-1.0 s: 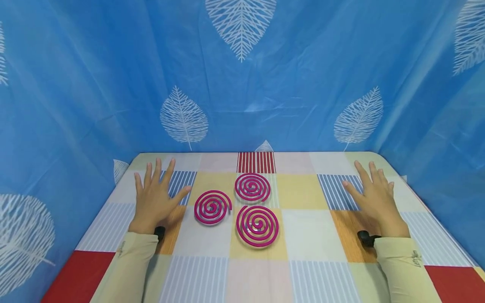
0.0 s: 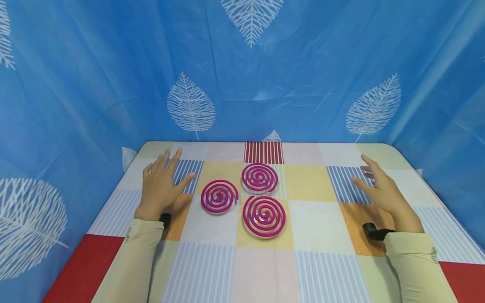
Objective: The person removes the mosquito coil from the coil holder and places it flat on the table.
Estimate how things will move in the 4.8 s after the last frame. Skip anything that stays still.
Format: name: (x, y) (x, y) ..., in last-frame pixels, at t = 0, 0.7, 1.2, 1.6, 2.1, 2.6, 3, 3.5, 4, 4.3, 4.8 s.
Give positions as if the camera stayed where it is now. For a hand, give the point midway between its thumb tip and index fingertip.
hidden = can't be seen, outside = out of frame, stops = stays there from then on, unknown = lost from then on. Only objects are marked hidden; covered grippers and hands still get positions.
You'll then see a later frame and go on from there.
left hand: (186, 163) (189, 165) (195, 167) (202, 169) (209, 174) (220, 181) (227, 187) (234, 194) (240, 202) (242, 204) (244, 208)
right hand: (360, 165) (352, 170) (342, 177) (337, 180) (328, 186) (320, 194) (313, 199) (305, 204) (299, 209) (296, 212) (291, 214)

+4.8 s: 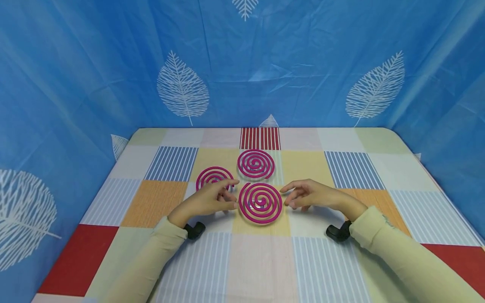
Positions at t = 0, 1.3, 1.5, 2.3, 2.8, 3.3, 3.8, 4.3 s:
pink spiral mosquito coil: (260, 203) (260, 203) (260, 204) (261, 202) (262, 200) (264, 194) (266, 190) (268, 185)
left hand: (240, 195) (245, 199) (245, 199) (246, 196) (246, 194) (247, 189) (248, 185) (250, 180)
right hand: (287, 200) (283, 201) (283, 201) (284, 199) (285, 197) (287, 192) (287, 188) (291, 184)

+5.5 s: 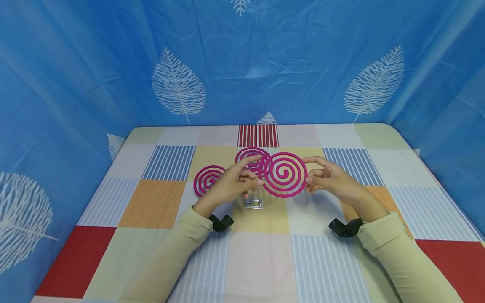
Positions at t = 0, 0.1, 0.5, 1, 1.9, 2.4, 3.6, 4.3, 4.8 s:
pink spiral mosquito coil: (284, 174) (286, 173) (295, 172) (306, 169) (323, 166) (326, 164) (314, 171) (312, 173) (311, 175)
left hand: (264, 169) (266, 169) (275, 168) (286, 166) (304, 164) (307, 162) (297, 169) stops
right hand: (304, 172) (306, 171) (315, 169) (327, 166) (344, 163) (347, 161) (334, 169) (331, 172) (329, 172)

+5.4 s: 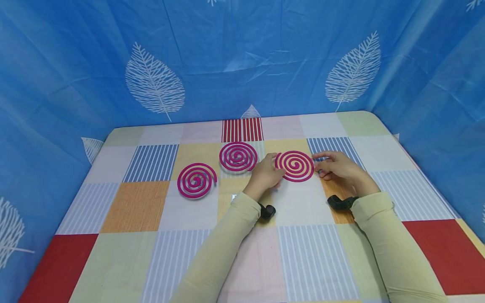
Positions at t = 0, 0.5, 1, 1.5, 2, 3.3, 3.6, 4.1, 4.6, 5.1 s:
left hand: (282, 162) (287, 159) (287, 155) (281, 154) (272, 154) (244, 166) (235, 164) (222, 163) (209, 162) (197, 161)
right hand: (315, 161) (315, 156) (310, 152) (307, 152) (300, 155) (282, 162) (276, 163) (268, 164) (258, 166) (247, 167)

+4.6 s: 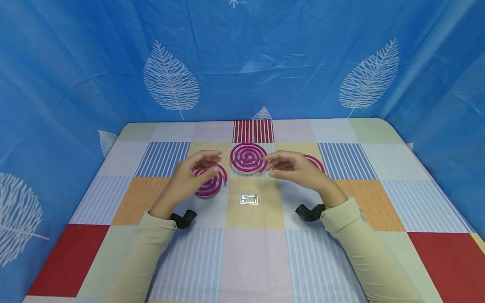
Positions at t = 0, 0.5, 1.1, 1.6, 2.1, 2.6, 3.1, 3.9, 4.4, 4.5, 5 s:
left hand: (221, 161) (209, 159) (200, 158) (197, 160) (190, 161) (188, 165) (188, 167) (193, 175) stops
right hand: (269, 167) (258, 168) (244, 168) (235, 172) (232, 175) (232, 180) (231, 179) (227, 176) stops

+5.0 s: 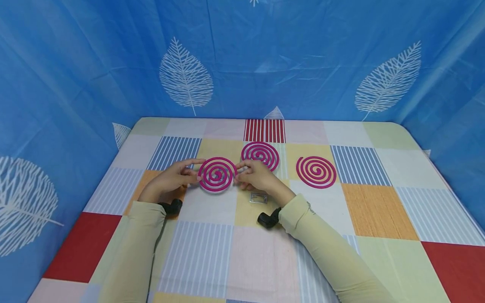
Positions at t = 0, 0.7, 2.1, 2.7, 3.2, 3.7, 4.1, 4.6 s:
pink spiral mosquito coil: (217, 173) (217, 172) (227, 168) (236, 167) (241, 164) (249, 165) (256, 165) (266, 166)
left hand: (204, 170) (204, 169) (211, 166) (220, 166) (224, 164) (233, 165) (241, 167) (251, 168)
right hand: (236, 173) (237, 172) (249, 166) (257, 166) (259, 165) (267, 165) (274, 167) (285, 168)

